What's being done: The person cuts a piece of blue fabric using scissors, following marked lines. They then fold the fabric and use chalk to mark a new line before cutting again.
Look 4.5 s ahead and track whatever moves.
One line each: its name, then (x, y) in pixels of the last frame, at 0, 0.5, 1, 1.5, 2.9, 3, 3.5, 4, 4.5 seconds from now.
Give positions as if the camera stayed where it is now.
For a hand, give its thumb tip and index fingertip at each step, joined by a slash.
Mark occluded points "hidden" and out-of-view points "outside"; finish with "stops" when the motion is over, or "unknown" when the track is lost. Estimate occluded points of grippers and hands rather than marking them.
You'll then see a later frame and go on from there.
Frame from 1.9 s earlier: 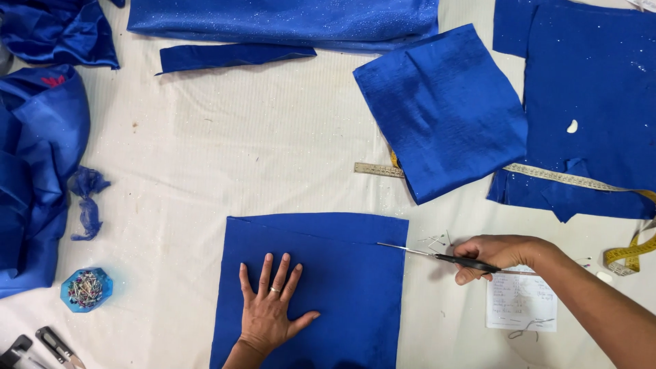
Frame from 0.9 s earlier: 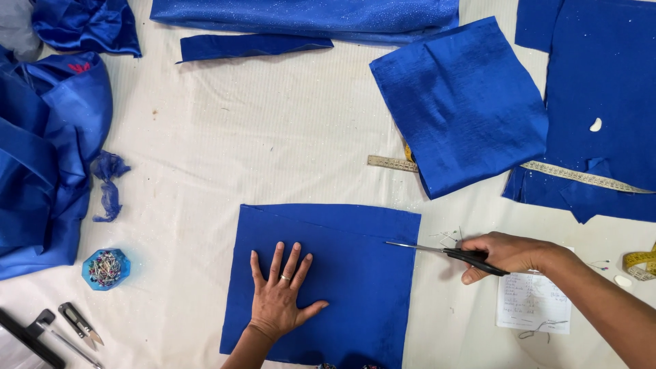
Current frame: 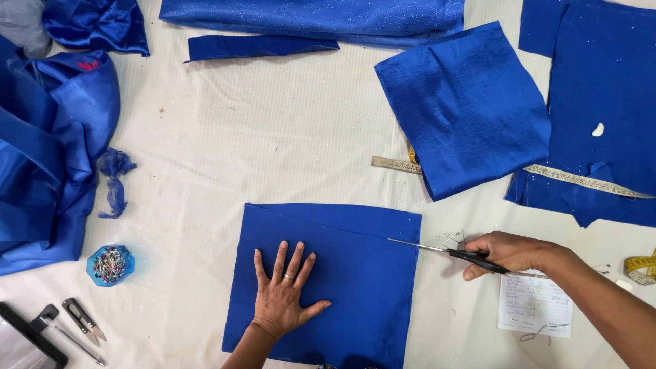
black-handled scissors: (453, 252) (443, 252) (435, 251) (428, 250) (399, 247) (395, 246) (380, 245) (368, 243) (349, 241)
right hand: (463, 278)/(472, 272) (454, 278)/(468, 269) (445, 278)/(464, 267) (437, 277)/(458, 265) (408, 275)/(428, 262) (402, 275)/(425, 261) (387, 272)/(409, 260) (372, 270)/(394, 260) (352, 268)/(372, 263)

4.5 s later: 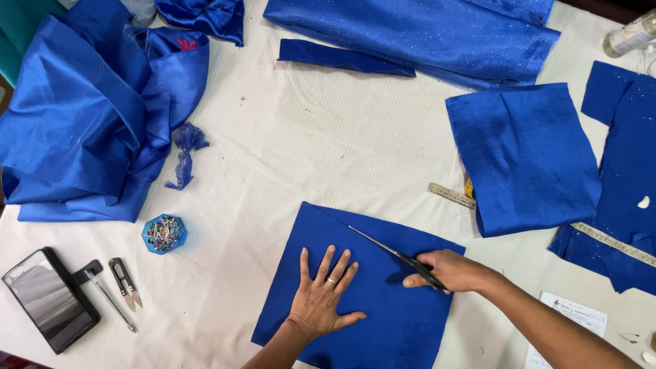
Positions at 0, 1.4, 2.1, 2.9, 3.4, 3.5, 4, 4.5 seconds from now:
black-handled scissors: (401, 256) (358, 240) (343, 233) (334, 227) (368, 182) (375, 196) (443, 142) (421, 306)
triangular blue fabric strip: hidden hidden hidden (376, 224) (376, 224) (384, 228) (403, 173) (402, 176)
right hand: (402, 283)/(420, 282) (366, 267)/(389, 267) (353, 260)/(377, 259) (343, 253)/(368, 252) (368, 226)/(387, 203) (385, 233)/(397, 205) (414, 168)/(430, 160) (415, 337)/(419, 312)

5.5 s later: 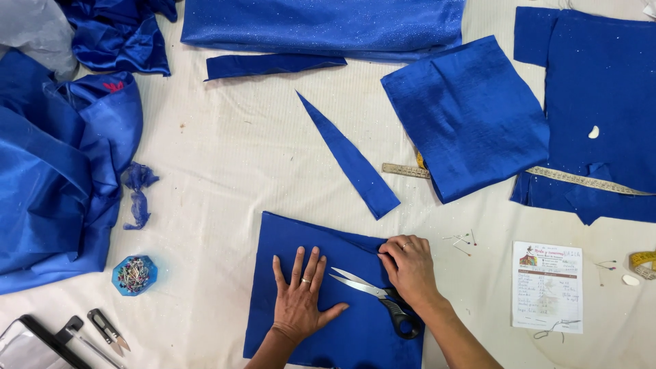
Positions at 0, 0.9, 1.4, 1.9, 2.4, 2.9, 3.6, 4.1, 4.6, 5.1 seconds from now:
right hand: (380, 254)/(381, 251) (375, 272)/(375, 271) (373, 271)/(374, 267) (374, 263)/(365, 254) (368, 279)/(360, 271) (367, 274)/(357, 263) (363, 279)/(350, 264) (361, 286)/(348, 270) (352, 278)/(349, 260) (342, 273)/(347, 248)

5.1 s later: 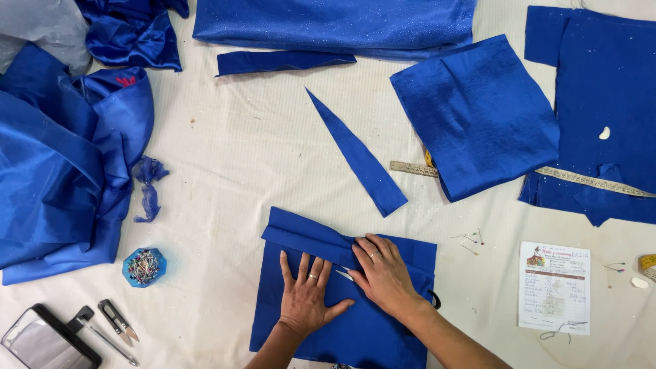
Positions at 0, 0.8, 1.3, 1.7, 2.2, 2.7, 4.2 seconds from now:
black-handled scissors: (350, 277) (350, 277) (350, 277) (350, 277) (403, 301) (516, 359) (516, 359)
left hand: (355, 303)/(328, 259) (355, 303)/(328, 259) (358, 301)/(338, 246) (357, 302)/(340, 241) (356, 302)/(340, 241) (353, 289)/(341, 237) (275, 224)/(279, 221)
right hand: (348, 271)/(353, 246) (375, 278)/(389, 238) (427, 292)/(423, 254) (424, 269)/(440, 242) (402, 311)/(406, 291) (450, 294)/(463, 276) (428, 266)/(426, 258)

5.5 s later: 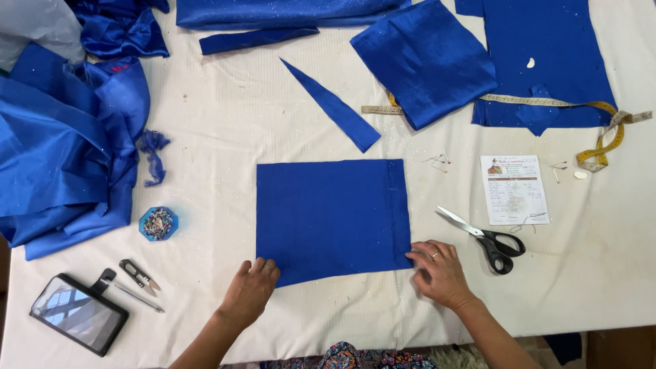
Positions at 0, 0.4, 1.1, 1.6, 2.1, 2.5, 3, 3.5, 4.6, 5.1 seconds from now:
white oval tailor's chalk: (580, 174) (580, 174) (580, 174) (579, 176) (575, 183) (499, 239) (413, 269) (407, 262) (405, 261) (397, 266)
left hand: (255, 288)/(270, 277) (273, 271)/(278, 265) (275, 265)/(302, 244) (284, 280)/(300, 249) (274, 270)/(303, 244) (262, 271)/(304, 246) (372, 248)/(384, 249) (378, 259)/(393, 261) (375, 258)/(394, 267) (379, 258)/(402, 261)
right hand: (417, 273)/(408, 255) (381, 266)/(373, 258) (393, 245)/(388, 239) (577, 182)/(584, 177) (568, 183)/(582, 181) (497, 242)/(502, 238) (413, 270)/(416, 269) (408, 266)/(409, 264) (407, 264)/(407, 264) (400, 270)/(402, 271)

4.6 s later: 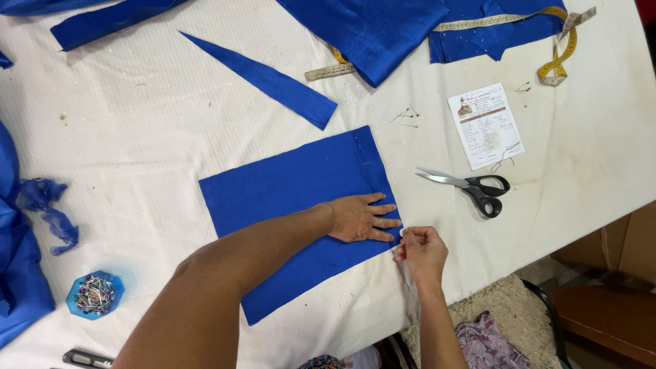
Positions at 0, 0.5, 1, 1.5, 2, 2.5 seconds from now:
white oval tailor's chalk: (403, 233) (396, 239) (391, 237) (377, 245) (371, 244) (359, 249)
right hand: (405, 234)/(405, 233) (399, 242)/(401, 241) (393, 239)/(393, 239) (381, 248)/(381, 248) (374, 248)/(374, 247) (363, 251)/(363, 253)

